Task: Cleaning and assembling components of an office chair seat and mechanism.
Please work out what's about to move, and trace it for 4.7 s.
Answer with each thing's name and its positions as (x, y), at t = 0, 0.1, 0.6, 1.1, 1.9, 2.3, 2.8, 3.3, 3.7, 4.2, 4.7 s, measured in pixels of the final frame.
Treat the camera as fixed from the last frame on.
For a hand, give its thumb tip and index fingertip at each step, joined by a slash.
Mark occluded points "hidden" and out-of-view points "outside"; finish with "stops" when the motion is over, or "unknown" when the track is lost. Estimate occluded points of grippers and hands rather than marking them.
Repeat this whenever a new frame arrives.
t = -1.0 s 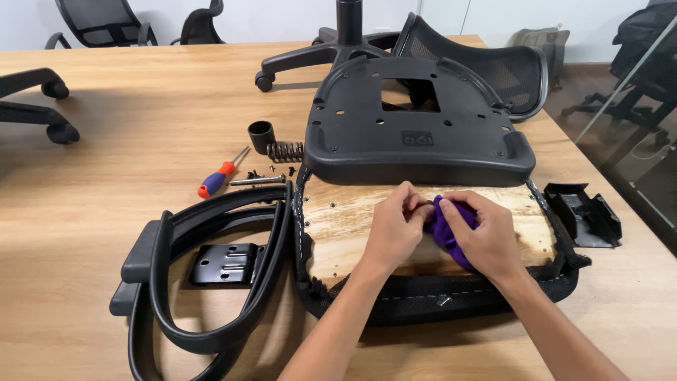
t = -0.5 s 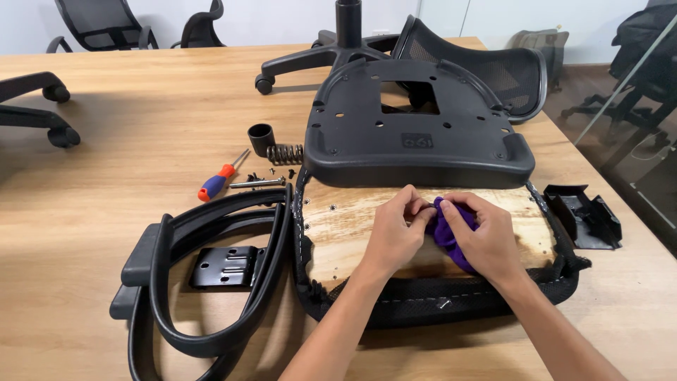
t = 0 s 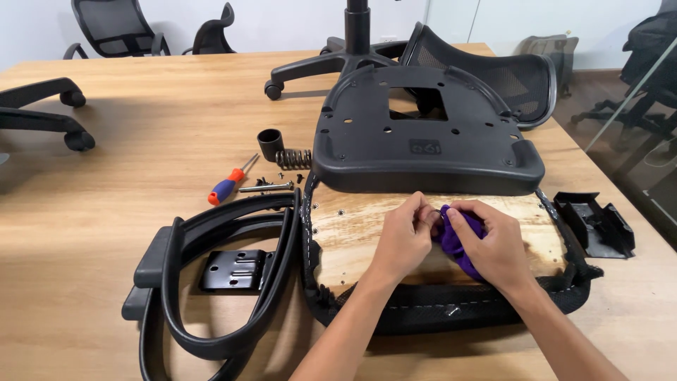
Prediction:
left hand: (432, 215)/(424, 220) (433, 215)/(425, 222) (440, 216)/(423, 216) (431, 214)/(421, 215) (436, 222)/(439, 216) (430, 219)/(430, 218) (430, 216)/(428, 210) (438, 217)/(438, 217) (436, 212)/(432, 213) stops

